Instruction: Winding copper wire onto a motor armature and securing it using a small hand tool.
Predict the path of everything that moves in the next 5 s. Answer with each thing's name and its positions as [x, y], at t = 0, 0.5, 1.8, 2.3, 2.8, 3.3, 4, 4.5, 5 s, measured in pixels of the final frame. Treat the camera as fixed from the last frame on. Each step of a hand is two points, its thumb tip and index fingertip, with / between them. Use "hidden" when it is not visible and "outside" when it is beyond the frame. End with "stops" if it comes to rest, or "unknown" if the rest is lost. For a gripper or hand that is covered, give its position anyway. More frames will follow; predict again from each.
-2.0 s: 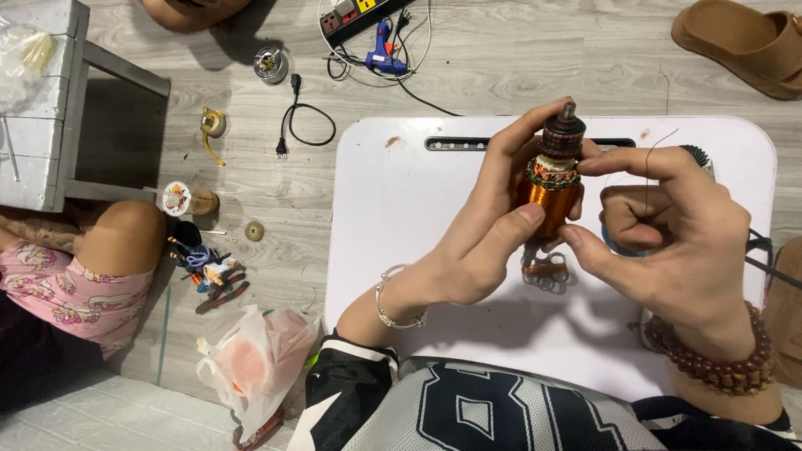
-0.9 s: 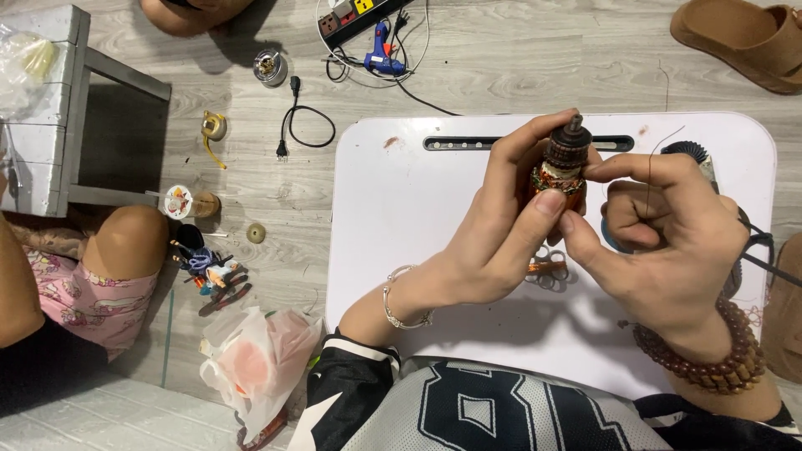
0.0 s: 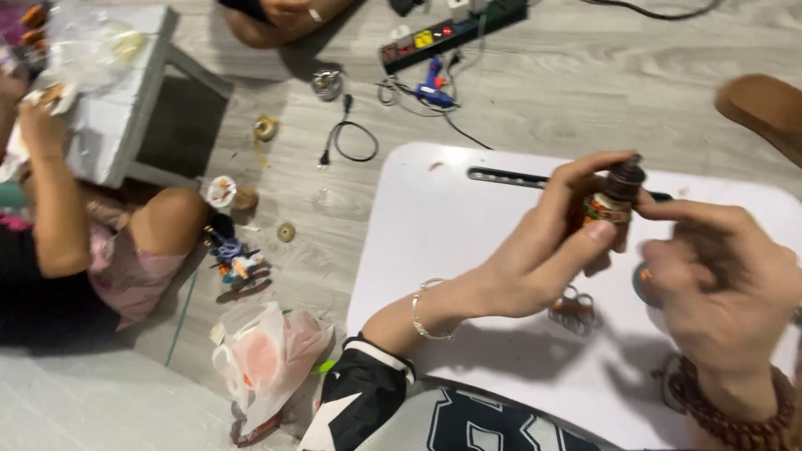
copper-wound motor armature: [610, 210] [597, 191] [583, 206] [582, 203] [575, 207] [566, 212] [572, 210] [570, 209] [551, 256]
short strand of thin copper wire: [710, 203] [725, 195] hidden hidden [679, 203] [791, 213] hidden hidden hidden
left hand: [606, 226]/[624, 156] [589, 205]/[610, 141] [582, 215]/[617, 168] [578, 204]/[614, 164] [570, 196]/[608, 155] [563, 200]/[602, 158] [565, 202]/[613, 154] [573, 215]/[619, 180] [585, 284]/[620, 251]
right hand: [647, 232]/[655, 205] [705, 217]/[674, 198] [649, 223]/[634, 224] [653, 224]/[636, 216] [663, 220]/[635, 212] [772, 238]/[702, 221] [651, 254]/[630, 221] [654, 248]/[626, 234] [679, 319]/[650, 344]

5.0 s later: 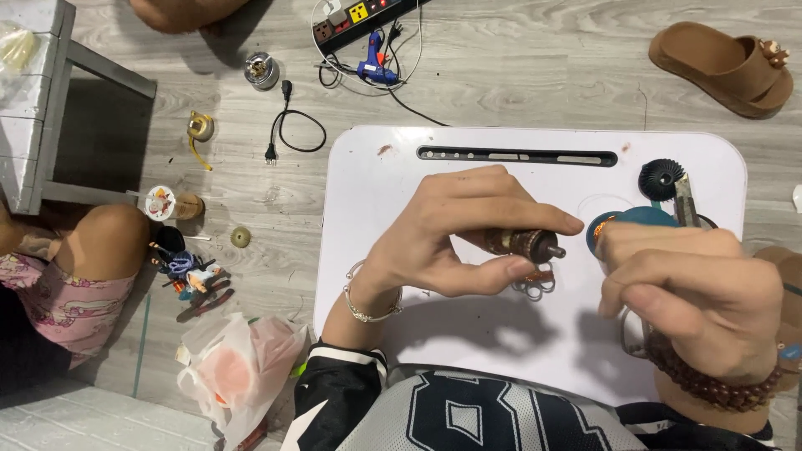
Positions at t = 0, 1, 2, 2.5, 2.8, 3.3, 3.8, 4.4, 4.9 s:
copper-wound motor armature: [501, 239] [512, 244] [513, 242] [513, 244] [508, 244] [509, 238] [502, 234] [495, 224] [505, 185]
left hand: [538, 265]/[569, 226] [553, 265]/[570, 227] [551, 258]/[571, 226] [543, 260]/[566, 227] [536, 256]/[562, 225] [539, 252]/[559, 221] [534, 248]/[557, 222] [527, 237]/[554, 209] [512, 183]/[549, 169]
right hand: [632, 290]/[608, 315] [637, 282]/[663, 327] [636, 285]/[661, 330] [628, 266]/[662, 317] [618, 250]/[624, 299] [574, 249]/[572, 243] [563, 247]/[563, 247] [578, 223]/[575, 224] [572, 238]/[572, 222]

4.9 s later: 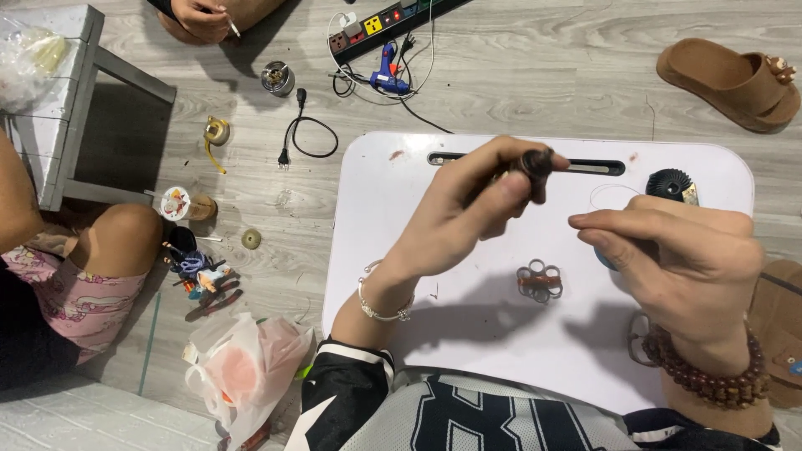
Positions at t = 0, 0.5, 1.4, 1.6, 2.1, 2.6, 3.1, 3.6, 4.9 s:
copper-wound motor armature: [516, 179] [467, 145] [457, 147] [453, 147] [457, 151] [454, 160] [462, 157] [487, 159] [483, 140]
left hand: [524, 176]/[559, 165] [446, 109]/[472, 90] [431, 119]/[451, 84] [425, 119]/[446, 85] [427, 125]/[444, 89] [430, 144]/[432, 96] [447, 144]/[444, 92] [479, 154]/[469, 100] [507, 185]/[456, 46]
right hand: [581, 233]/[581, 218] [548, 243]/[542, 228] [529, 253]/[520, 238] [525, 253]/[516, 240] [524, 244]/[519, 231] [531, 239]/[531, 237] [535, 233]/[532, 227] [539, 213]/[530, 212] [582, 215]/[576, 193]

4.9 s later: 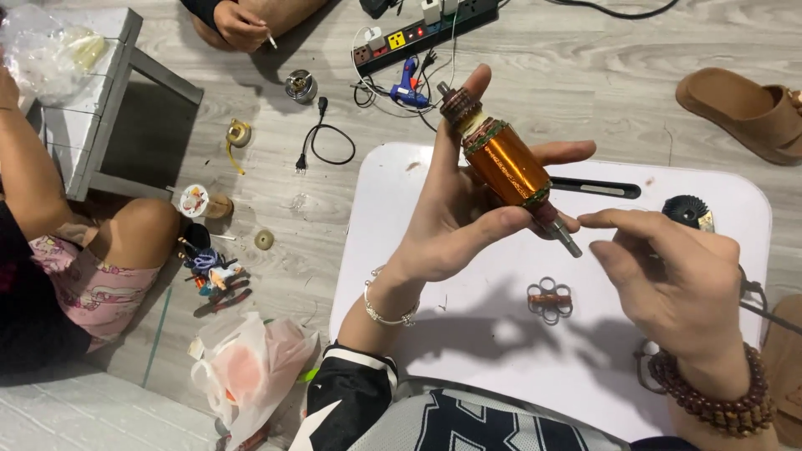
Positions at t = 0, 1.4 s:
copper-wound motor armature: [505, 165] [538, 178]
left hand: [526, 209]/[483, 76] [572, 233]/[514, 97]
right hand: [596, 240]/[591, 219] outside

